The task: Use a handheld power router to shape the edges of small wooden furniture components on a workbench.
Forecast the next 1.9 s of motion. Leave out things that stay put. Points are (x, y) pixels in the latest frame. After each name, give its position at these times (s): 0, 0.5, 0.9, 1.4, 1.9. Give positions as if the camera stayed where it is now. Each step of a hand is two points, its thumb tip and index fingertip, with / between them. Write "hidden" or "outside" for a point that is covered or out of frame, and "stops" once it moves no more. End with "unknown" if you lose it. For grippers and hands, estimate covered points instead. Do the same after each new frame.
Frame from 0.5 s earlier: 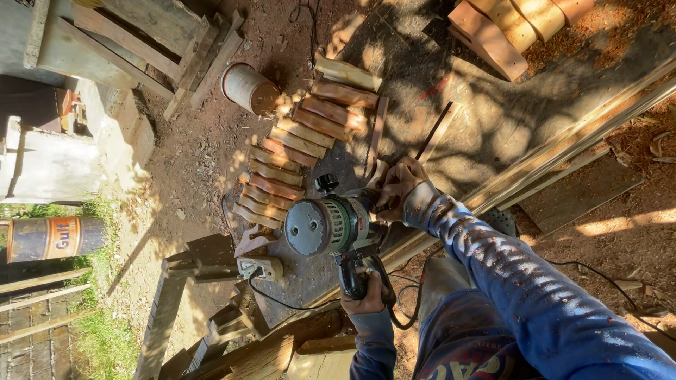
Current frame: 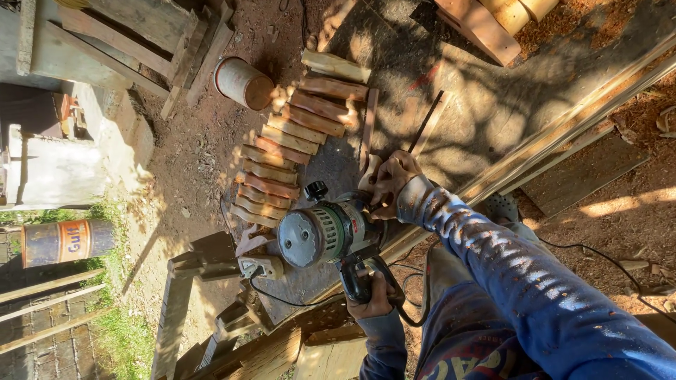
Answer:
green and silver power router: (326, 233) (326, 235) (327, 237) (317, 233) (294, 258)
curved pale wooden piece: (370, 175) (369, 175) (369, 177) (372, 187) (379, 210)
left hand: (378, 277)/(369, 271) (379, 279)/(367, 273) (381, 280)/(370, 275) (350, 287)/(338, 278) (309, 306)/(297, 296)
right hand: (378, 218)/(379, 204) (379, 218)/(379, 205) (382, 220)/(380, 206) (393, 223)/(379, 202) (410, 200)/(390, 185)

